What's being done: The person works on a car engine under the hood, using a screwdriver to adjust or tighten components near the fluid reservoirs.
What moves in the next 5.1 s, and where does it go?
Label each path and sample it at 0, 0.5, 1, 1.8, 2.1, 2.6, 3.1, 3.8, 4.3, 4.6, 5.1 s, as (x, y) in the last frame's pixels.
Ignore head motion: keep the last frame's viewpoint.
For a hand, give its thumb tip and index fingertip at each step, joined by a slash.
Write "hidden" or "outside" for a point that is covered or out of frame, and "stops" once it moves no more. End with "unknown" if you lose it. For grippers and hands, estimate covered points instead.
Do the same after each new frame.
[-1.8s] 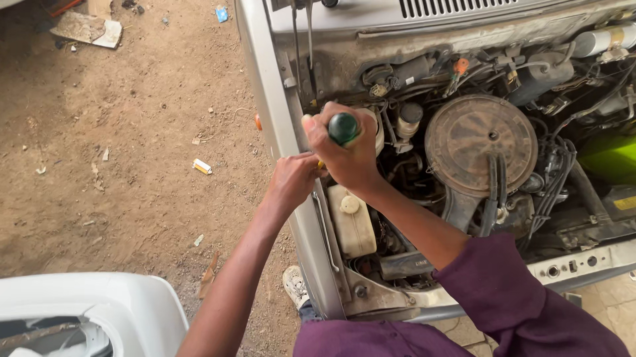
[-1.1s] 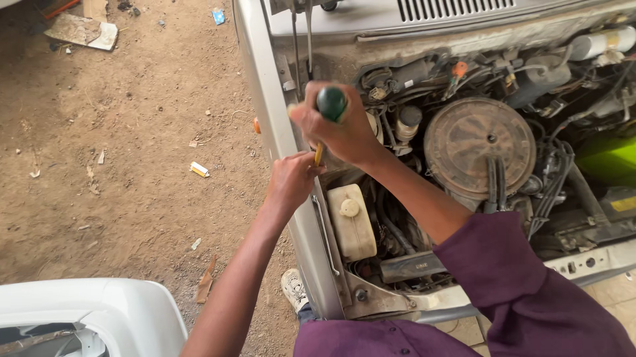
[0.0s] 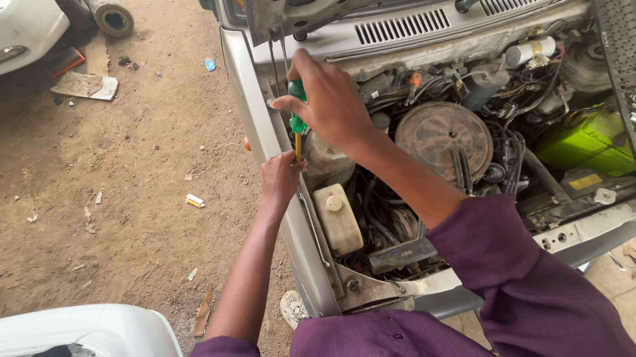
right hand: (274, 106)/(296, 80) (276, 92)/(286, 84) (271, 96)/(290, 72) (270, 93)/(285, 74) (272, 90)/(271, 72) (275, 91)/(278, 71) (269, 96)/(270, 69) (280, 90)/(270, 65) (291, 82)/(270, 63) (270, 94)/(279, 75) (270, 98)/(269, 71)

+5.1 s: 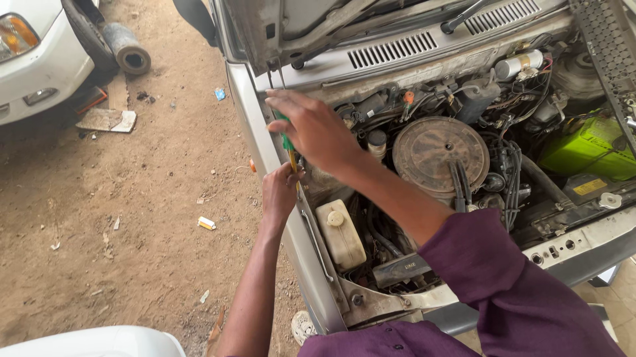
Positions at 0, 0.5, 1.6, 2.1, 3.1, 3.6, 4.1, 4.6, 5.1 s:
left hand: (300, 171)/(297, 171) (302, 172)/(300, 166) (309, 164)/(300, 159) (305, 166)/(291, 166) (299, 163)/(300, 158) (304, 168)/(302, 161) (306, 168)/(303, 160) (307, 173)/(302, 167) (305, 186)/(301, 168)
right hand: (267, 125)/(266, 102) (282, 126)/(272, 109) (283, 116)/(274, 99) (275, 131)/(283, 101) (285, 119)/(282, 93) (282, 122)/(278, 104) (282, 121)/(277, 99) (281, 125)/(281, 98) (281, 128)/(289, 109)

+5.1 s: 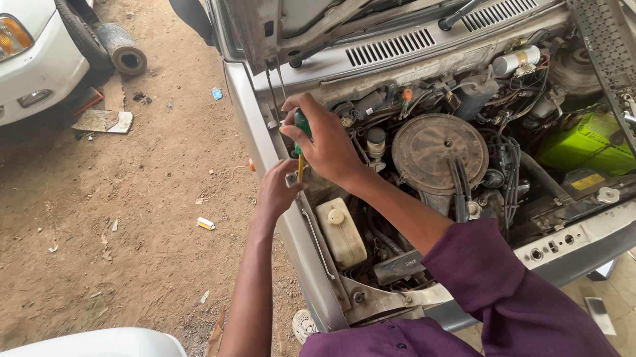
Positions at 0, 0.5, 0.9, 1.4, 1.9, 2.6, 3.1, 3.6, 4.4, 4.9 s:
green-handled screwdriver with yellow shaft: (300, 147) (305, 145) (329, 139) (344, 148) (346, 152) (350, 156) (353, 159) (352, 167) (400, 200) (373, 158)
left hand: (306, 186)/(301, 168) (299, 204)/(296, 191) (297, 198)/(292, 188) (293, 197)/(292, 192) (294, 193)/(292, 190) (297, 198)/(296, 193) (302, 189)/(297, 185) (312, 172)/(315, 167) (303, 177)/(304, 177) (302, 203)/(300, 198)
right hand: (282, 128)/(289, 108) (290, 128)/(295, 107) (322, 120)/(325, 102) (336, 129)/(341, 113) (338, 134)/(344, 116) (340, 136)/(344, 119) (340, 136)/(341, 122) (328, 175)/(341, 162) (332, 172)/(338, 173) (355, 156)/(362, 155)

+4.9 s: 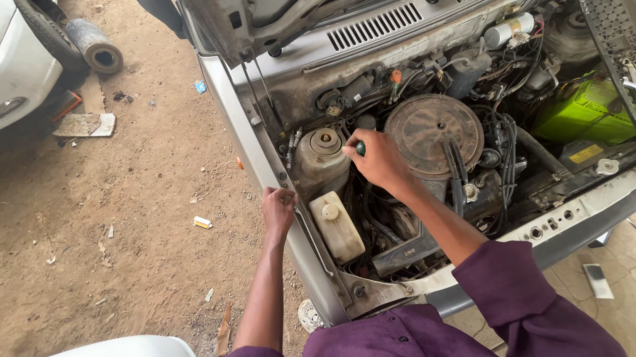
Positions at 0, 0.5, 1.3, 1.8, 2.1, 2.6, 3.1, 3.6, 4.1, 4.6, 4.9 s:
green-handled screwdriver with yellow shaft: (362, 150) (362, 151) (434, 197) (371, 207) (309, 194) (237, 164) (246, 90) (223, 62) (229, 59) (233, 63) (226, 57)
left hand: (294, 199)/(292, 194) (292, 198)/(290, 194) (268, 300)/(262, 292) (329, 306)/(329, 287) (246, 286)/(248, 273) (234, 241)/(234, 224) (241, 212)/(244, 201) (215, 199)/(217, 192) (243, 136)/(244, 128) (264, 117)/(275, 107) (266, 113)/(273, 108)
right hand: (343, 149)/(349, 147) (341, 151)/(348, 148) (422, 137)/(418, 132) (369, 151)/(365, 150) (311, 134)/(310, 138) (240, 100)/(241, 98) (251, 14)/(261, 38) (226, 25)/(237, 36) (235, 35)/(242, 42) (244, 42)/(248, 49) (233, 38)/(239, 47)

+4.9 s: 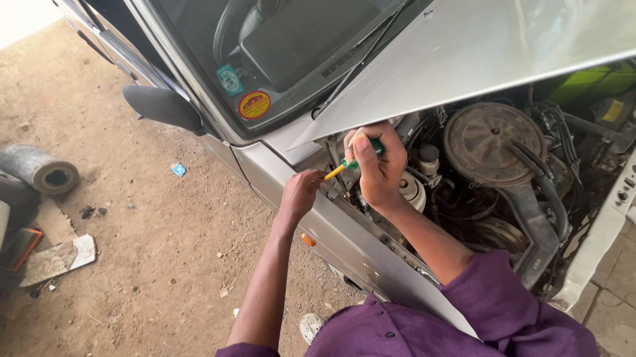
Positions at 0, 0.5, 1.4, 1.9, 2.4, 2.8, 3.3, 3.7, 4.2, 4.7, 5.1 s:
left hand: (320, 182)/(326, 174) (321, 182)/(324, 176) (321, 184)/(324, 179) (320, 184)/(322, 178) (320, 184)/(323, 176) (320, 184)/(321, 177) (322, 186)/(322, 179) (319, 187)/(318, 185) (316, 191)/(321, 183) (320, 191)/(319, 188) (317, 194)/(318, 190)
right hand: (362, 141)/(356, 145) (356, 142)/(351, 141) (355, 148)/(353, 142) (356, 151)/(354, 134) (352, 164)/(357, 137) (336, 166)/(337, 142) (342, 168)/(348, 145) (341, 174)/(340, 146) (335, 179)/(348, 152) (352, 169)/(360, 152) (359, 166)/(369, 150)

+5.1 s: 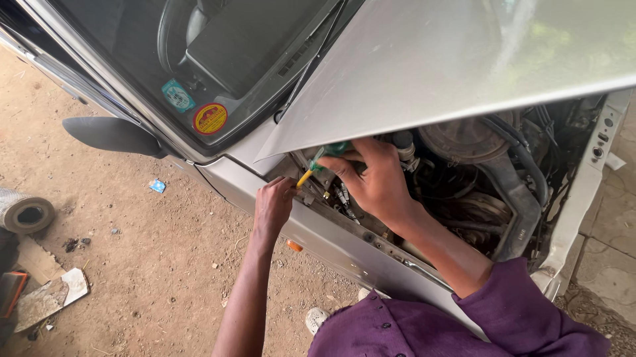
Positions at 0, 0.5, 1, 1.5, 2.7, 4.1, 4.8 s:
green-handled screwdriver with yellow shaft: (316, 165) (312, 169) (304, 172) (306, 171) (315, 171) (316, 181) (424, 230)
left hand: (295, 189)/(296, 185) (295, 191)/(296, 185) (296, 191)/(296, 187) (295, 190)/(296, 184) (297, 193)/(301, 186) (298, 194)/(302, 188) (341, 210)/(342, 205)
right hand: (322, 162)/(330, 142) (301, 174)/(315, 145) (306, 173)/(316, 147) (309, 170)/(320, 146) (319, 173)/(325, 149) (313, 190)/(319, 167) (441, 242)/(440, 221)

